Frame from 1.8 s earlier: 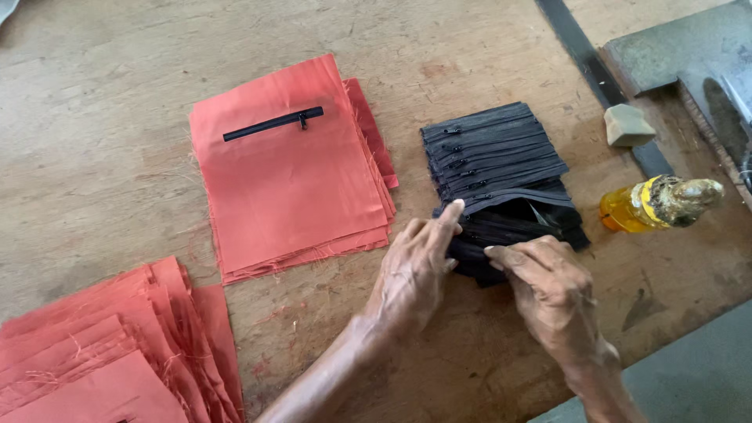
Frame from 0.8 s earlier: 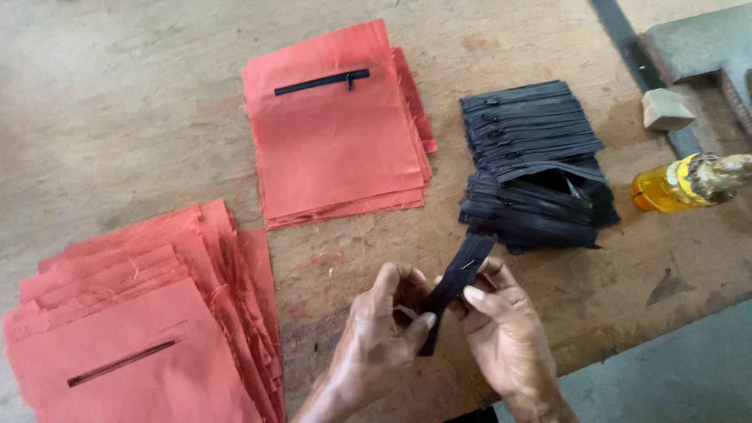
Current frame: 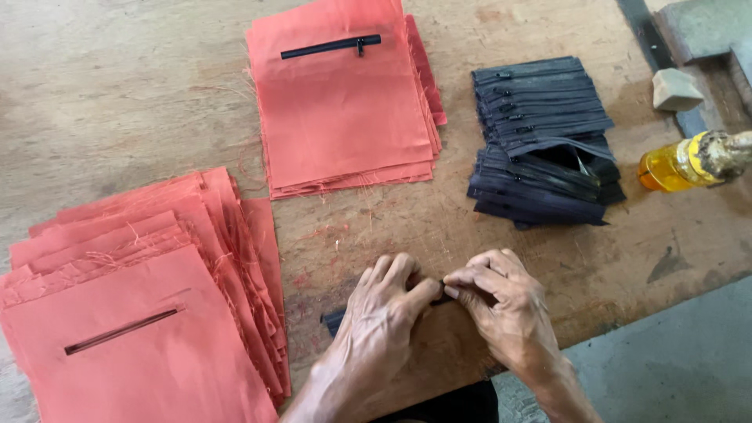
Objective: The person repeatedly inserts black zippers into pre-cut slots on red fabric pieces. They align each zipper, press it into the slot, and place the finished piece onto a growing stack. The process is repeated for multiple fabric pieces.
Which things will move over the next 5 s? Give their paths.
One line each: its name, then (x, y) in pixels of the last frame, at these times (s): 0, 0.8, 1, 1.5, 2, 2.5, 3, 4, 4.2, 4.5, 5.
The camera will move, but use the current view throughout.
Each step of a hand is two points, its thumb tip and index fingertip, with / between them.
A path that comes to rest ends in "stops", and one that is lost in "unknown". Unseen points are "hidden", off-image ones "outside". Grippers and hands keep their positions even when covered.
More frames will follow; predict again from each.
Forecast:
black zipper: (394, 305) (408, 300) (400, 303) (401, 300) (401, 300) (393, 301) stops
red slotted fabric piece: (139, 352) (139, 352) (139, 352) (139, 352) (139, 352) (139, 352) (124, 381) (339, 390) (469, 391) (413, 391) (407, 371)
left hand: (413, 313)/(438, 289) (400, 307)/(412, 298) (422, 312)/(421, 297) (417, 311)/(417, 293) (406, 312)/(402, 292) (234, 338)/(208, 329) (172, 355)/(172, 349) outside outside/(319, 414) (328, 398)/(332, 404) (329, 364)/(326, 363)
right hand: (449, 290)/(451, 276) (446, 296)/(452, 283) (448, 296)/(453, 284) (450, 290)/(456, 278) (455, 289)/(458, 276) (441, 293)/(438, 283) (233, 369)/(201, 339) (407, 363)/(390, 342) (494, 376)/(477, 358) (490, 359)/(486, 336) (471, 321)/(476, 310)

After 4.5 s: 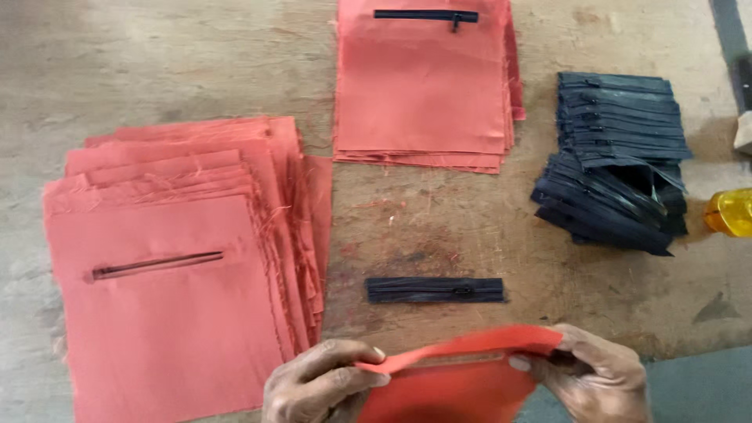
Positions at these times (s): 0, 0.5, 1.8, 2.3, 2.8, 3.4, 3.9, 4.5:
red slotted fabric piece: (447, 382) (444, 359) (441, 352) (440, 350) (443, 347) (444, 342) (443, 335) (445, 327)
left hand: (367, 372)/(373, 378) (366, 338)/(366, 336) (360, 319)/(349, 326) (364, 318)/(344, 321) (358, 322)/(333, 321) (355, 316)/(325, 306) (360, 306)/(330, 296) (381, 298)/(387, 286)
right hand: (528, 366)/(528, 343) (517, 324)/(524, 314) (518, 322)/(522, 308) (518, 317)/(524, 308) (518, 314)/(526, 302) (518, 298)/(528, 285) (516, 292)/(521, 279) (508, 291)/(526, 274)

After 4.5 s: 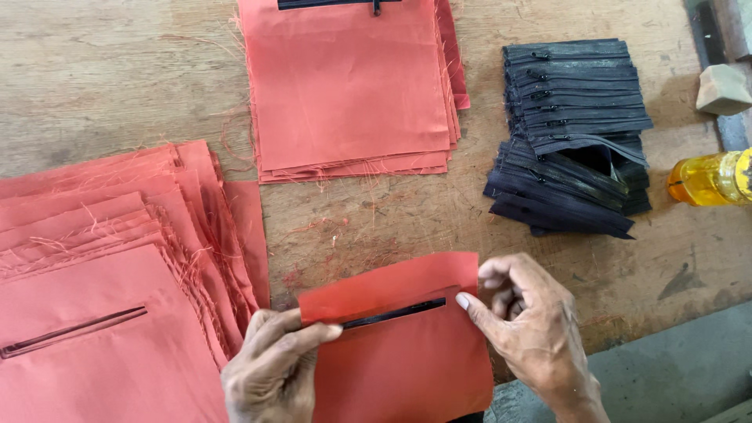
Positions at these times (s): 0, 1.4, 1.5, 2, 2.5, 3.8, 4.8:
black zipper: (392, 314) (375, 309) (375, 309) (375, 310) (372, 312) (386, 311) (386, 312)
red slotted fabric piece: (399, 352) (381, 351) (381, 349) (382, 352) (379, 359) (392, 356) (396, 360)
left hand: (327, 332)/(330, 322) (327, 312)/(320, 292) (327, 315)/(323, 295) (320, 317)/(314, 303) (306, 338)/(317, 310) (316, 335)/(310, 325) (333, 330)/(336, 287)
right hand: (465, 300)/(482, 281) (396, 317)/(387, 301) (395, 315)/(386, 298) (396, 316)/(389, 298) (394, 316)/(387, 298) (465, 312)/(458, 292) (461, 307)/(459, 284)

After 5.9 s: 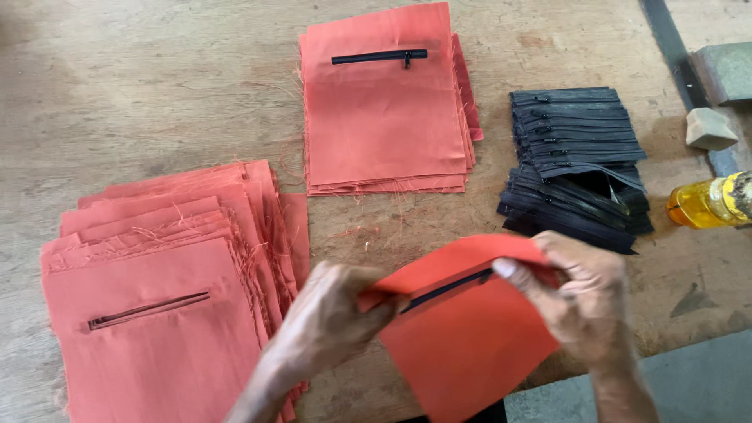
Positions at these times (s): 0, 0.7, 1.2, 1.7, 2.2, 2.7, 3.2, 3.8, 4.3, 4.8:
black zipper: (447, 288) (454, 284) (451, 284) (445, 276) (431, 313) (414, 163) (381, 47) stops
red slotted fabric piece: (468, 325) (454, 334) (451, 329) (457, 309) (454, 338) (411, 203) (387, 95) stops
black zipper: (570, 230) (570, 230) (570, 230) (570, 230) (570, 230) hidden hidden hidden (573, 322) (557, 293)
left hand: (405, 297)/(410, 292) (457, 297)/(465, 229) (452, 295)/(457, 237) (388, 298)/(380, 267) (362, 341)/(367, 308) (302, 167)/(256, 108) (383, 171)/(366, 124) (474, 213)/(485, 163) (519, 228)/(544, 165) (577, 269)/(558, 255)
right hand: (499, 270)/(507, 266) (467, 295)/(467, 261) (465, 291)/(461, 268) (509, 272)/(508, 242) (547, 309)/(540, 279) (497, 162)/(492, 140) (435, 39)/(440, 21) (556, 191)/(555, 178) (607, 302)/(582, 294) (600, 305)/(571, 299)

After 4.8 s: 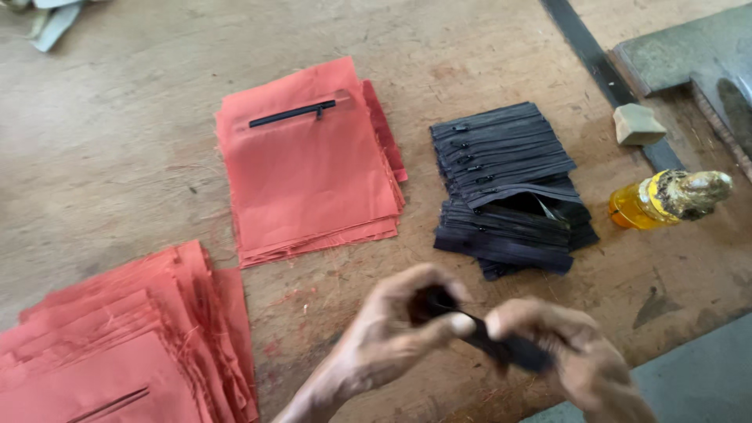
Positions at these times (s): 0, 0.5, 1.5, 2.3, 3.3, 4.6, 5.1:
black zipper: (484, 336) (359, 365) (337, 359) (330, 358) (349, 354) (302, 361) (302, 361)
red slotted fabric piece: (106, 388) (106, 388) (106, 388) (106, 388) (106, 388) outside (235, 406)
left hand: (474, 323)/(467, 303) (330, 396)/(292, 343) (358, 362)/(357, 346) (361, 359)/(357, 347) (324, 370)/(316, 354) outside outside
right hand: (526, 344)/(500, 339) (405, 354)/(403, 342) (389, 343)/(397, 322) (386, 342)/(394, 321) (393, 340)/(398, 319) outside/(156, 393) (258, 420)/(246, 391)

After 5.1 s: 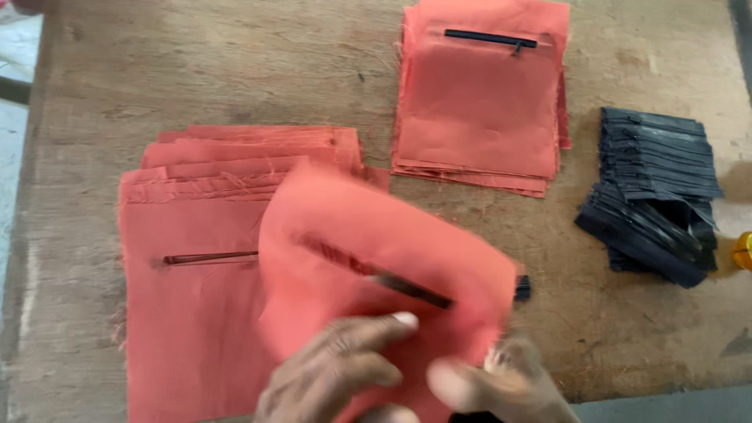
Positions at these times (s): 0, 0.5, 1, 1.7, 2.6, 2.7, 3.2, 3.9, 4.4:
red slotted fabric piece: (382, 300) (583, 359) (545, 411) (500, 366) (501, 347) (498, 348) (483, 346) (501, 339) (500, 335)
left hand: (396, 389)/(380, 370) outside/(435, 392) outside (417, 335)/(408, 318) (404, 319)/(385, 294) (404, 317)/(391, 296) (400, 312)/(396, 304) (397, 310)/(381, 293) (400, 310)/(378, 289)
right hand: (446, 315)/(420, 286) (655, 389)/(625, 340) outside/(606, 404) (549, 335)/(555, 322) (549, 318)/(555, 306) (547, 316)/(553, 306) (544, 319)/(549, 306) (547, 314)/(555, 303) (548, 306)/(556, 294)

